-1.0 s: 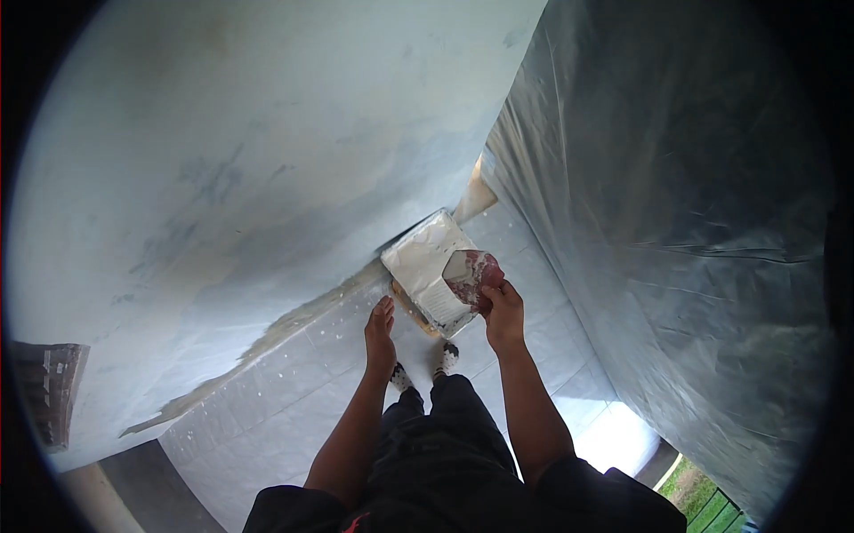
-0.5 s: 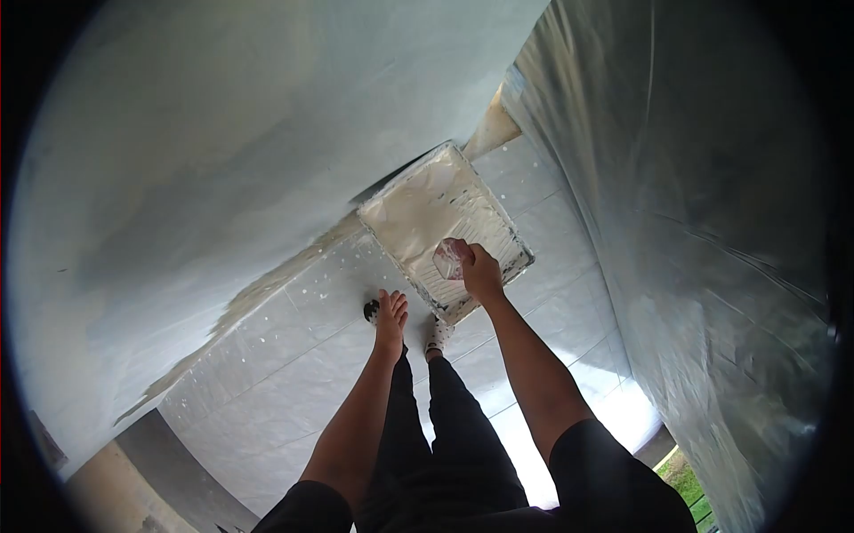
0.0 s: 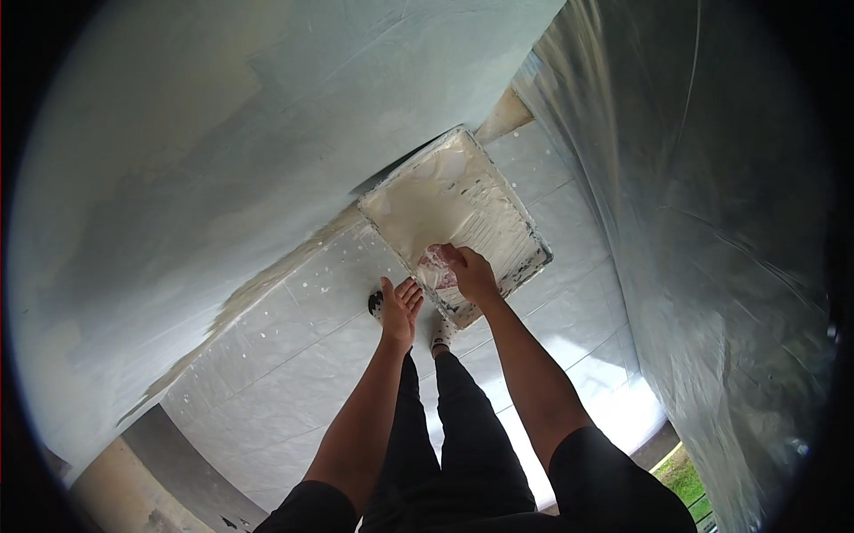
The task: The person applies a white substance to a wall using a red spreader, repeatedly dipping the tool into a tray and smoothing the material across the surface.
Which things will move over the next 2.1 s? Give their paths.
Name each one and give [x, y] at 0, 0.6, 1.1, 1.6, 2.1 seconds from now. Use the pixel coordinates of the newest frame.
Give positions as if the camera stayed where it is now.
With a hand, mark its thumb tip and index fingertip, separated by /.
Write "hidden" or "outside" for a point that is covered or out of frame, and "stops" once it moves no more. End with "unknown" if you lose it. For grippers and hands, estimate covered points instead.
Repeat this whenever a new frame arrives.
red plaster-smeared spreader: [438, 265] [435, 262] [470, 303] hidden hidden
left hand: [379, 279]/[412, 280] [381, 281]/[413, 281] [342, 319]/[384, 301] unknown
right hand: [454, 260]/[453, 256] [447, 254]/[445, 250] [504, 309]/[487, 283] unknown

